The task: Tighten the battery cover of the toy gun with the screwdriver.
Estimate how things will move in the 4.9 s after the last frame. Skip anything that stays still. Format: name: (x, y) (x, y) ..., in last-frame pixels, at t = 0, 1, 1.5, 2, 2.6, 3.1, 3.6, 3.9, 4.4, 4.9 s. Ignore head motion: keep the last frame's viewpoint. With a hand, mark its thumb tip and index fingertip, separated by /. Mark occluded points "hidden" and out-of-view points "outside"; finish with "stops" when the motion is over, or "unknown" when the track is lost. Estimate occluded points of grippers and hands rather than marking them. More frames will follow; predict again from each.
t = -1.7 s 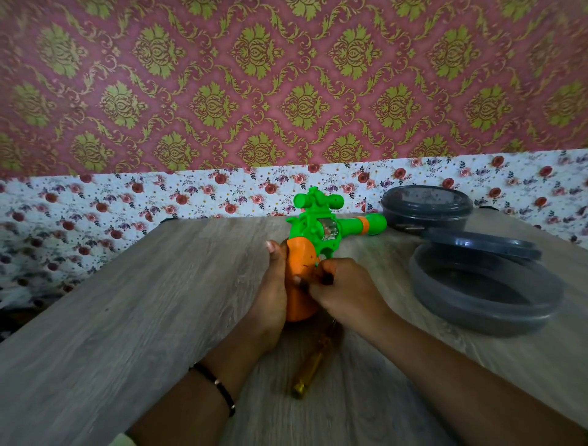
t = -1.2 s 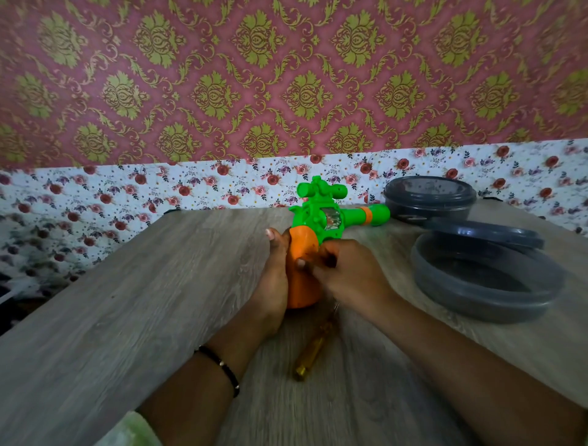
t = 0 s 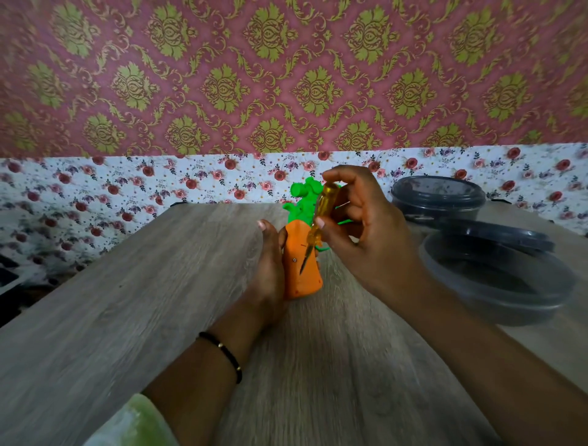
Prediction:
amber-handled screwdriver: (319, 223) (328, 227) (330, 238) (327, 235) (326, 234) (330, 231) (324, 230) (327, 231) (329, 238) (331, 237)
left hand: (270, 215)/(307, 217) (265, 220)/(309, 226) (267, 221)/(310, 226) (267, 222)/(314, 230) (268, 222)/(317, 230) (271, 222)/(315, 230) (270, 218)/(309, 226) (271, 222)/(317, 235) stops
right hand: (316, 217)/(318, 177) (319, 220)/(331, 209) (319, 211)/(322, 210) (313, 223)/(328, 219) (315, 214)/(340, 224) (321, 220)/(337, 215) (307, 233)/(313, 214) (307, 226)/(329, 216) (309, 226)/(324, 223) (306, 230)/(325, 217)

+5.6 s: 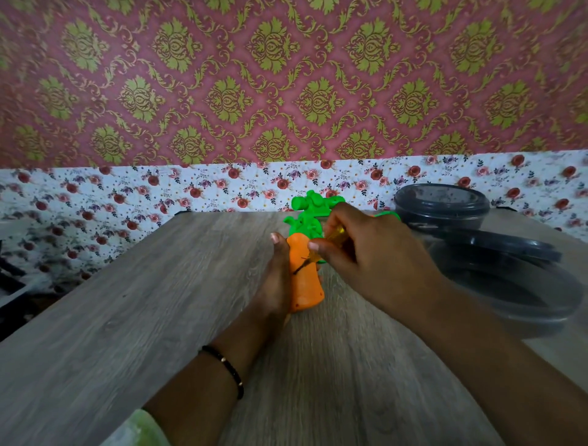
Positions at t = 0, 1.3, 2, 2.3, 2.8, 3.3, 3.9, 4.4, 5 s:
amber-handled screwdriver: (327, 245) (332, 250) (327, 248) (333, 257) (326, 251) (326, 252) (321, 247) (333, 247) (329, 252)
left hand: (275, 233)/(319, 241) (273, 234)/(318, 243) (276, 228)/(313, 246) (272, 236)/(317, 245) (278, 227)/(319, 243) (267, 233)/(314, 245) (272, 234)/(312, 238) (281, 228)/(318, 244) (266, 223)/(307, 233)
right hand: (307, 239)/(325, 228) (309, 238)/(331, 232) (313, 250)/(317, 237) (318, 243)/(345, 237) (303, 260)/(307, 238) (310, 259)/(317, 240) (322, 245)/(304, 219) (319, 253)/(319, 225) (305, 252)/(324, 240)

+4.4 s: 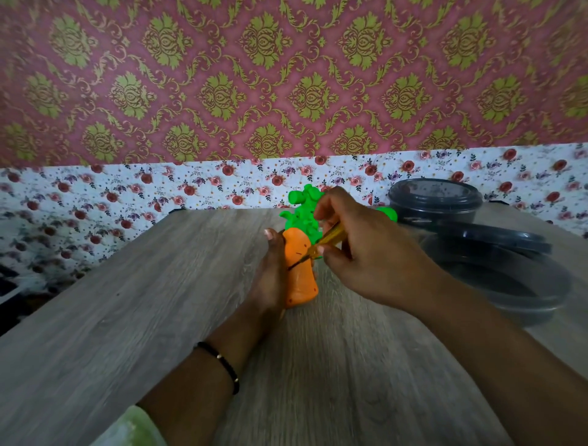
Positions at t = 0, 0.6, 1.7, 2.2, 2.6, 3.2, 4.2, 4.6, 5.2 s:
green and orange toy gun: (309, 226) (307, 223) (299, 222) stops
amber-handled screwdriver: (326, 241) (322, 246) (309, 244) (312, 248) (312, 247) (312, 252) (313, 254) (312, 252) (309, 256)
left hand: (275, 223)/(313, 239) (260, 218)/(301, 228) (251, 221)/(293, 225) (252, 225)/(290, 226) (250, 217)/(291, 226) (252, 222)/(291, 231) (252, 222)/(290, 226) (250, 223)/(291, 228) (249, 220)/(290, 233)
right hand: (312, 247)/(311, 219) (298, 246)/(317, 234) (290, 245)/(297, 231) (295, 251)/(302, 235) (293, 251)/(304, 234) (291, 252)/(293, 241) (288, 248)/(305, 240) (289, 253)/(304, 244) (292, 258)/(298, 238)

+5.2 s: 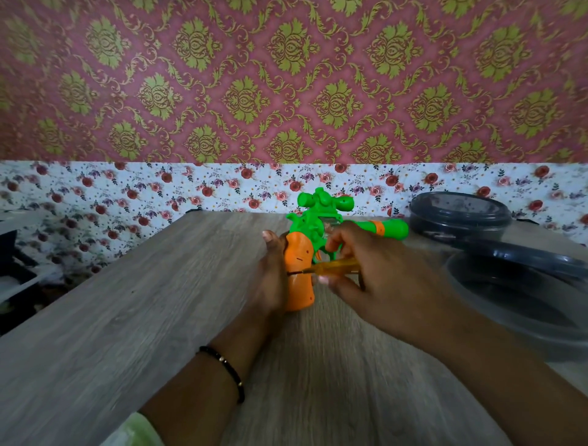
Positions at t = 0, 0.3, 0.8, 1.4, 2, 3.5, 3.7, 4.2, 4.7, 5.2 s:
right hand: (315, 268)/(322, 247) (305, 266)/(334, 266) (312, 264)/(333, 256) (320, 267)/(325, 253) (310, 260)/(336, 261) (310, 259)/(342, 263) (322, 269)/(328, 248) (314, 257)/(346, 261) (310, 255)/(350, 266) (320, 248)/(348, 258)

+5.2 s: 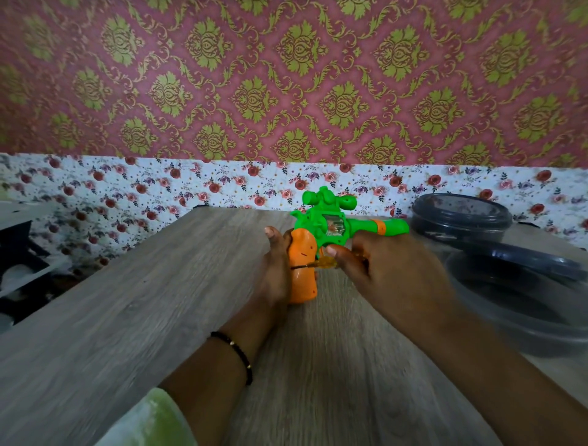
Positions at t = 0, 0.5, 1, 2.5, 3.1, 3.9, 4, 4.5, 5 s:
green and orange toy gun: (322, 230) (322, 230) (322, 229) (321, 229) (323, 229) (322, 228) (323, 229) (320, 234) (311, 253)
amber-handled screwdriver: (337, 261) (338, 263) (338, 262) (338, 263) (337, 266) (338, 256) (340, 255) (412, 235) (407, 224)
left hand: (272, 222)/(314, 232) (273, 224)/(311, 236) (272, 222)/(312, 232) (270, 221)/(314, 234) (271, 228)/(307, 232) (269, 220)/(310, 232) (264, 226)/(306, 230) (320, 231)/(314, 251) (313, 267)/(298, 278)
right hand: (326, 242)/(351, 253) (321, 259)/(329, 251) (333, 266)/(327, 251) (323, 258)/(334, 253) (317, 250)/(349, 265) (315, 254)/(333, 248) (314, 252)/(348, 259) (419, 193)/(398, 210) (378, 211)/(374, 241)

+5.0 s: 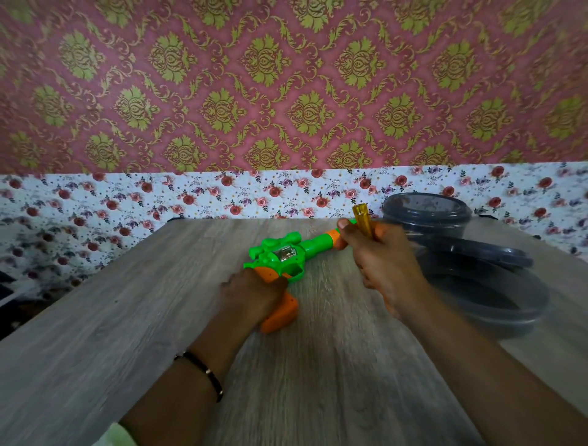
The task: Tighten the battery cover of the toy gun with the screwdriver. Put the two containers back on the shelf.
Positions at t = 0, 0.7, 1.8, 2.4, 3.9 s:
amber-handled screwdriver: (366, 227) (378, 245) (491, 242) (494, 250) (511, 254)
round grey plastic container: (480, 292) (480, 292) (469, 302) (479, 312) (453, 311)
round grey container lid: (476, 251) (476, 251) (465, 258) (479, 259) (450, 279)
left hand: (285, 274)/(273, 285) (376, 309)/(345, 267) (423, 304)/(412, 257) (469, 327)/(454, 255) (468, 338)/(476, 287)
right hand: (339, 217)/(337, 245) (369, 249)/(361, 230) (465, 248)/(465, 236) (455, 242)/(452, 246) (474, 258)/(473, 254)

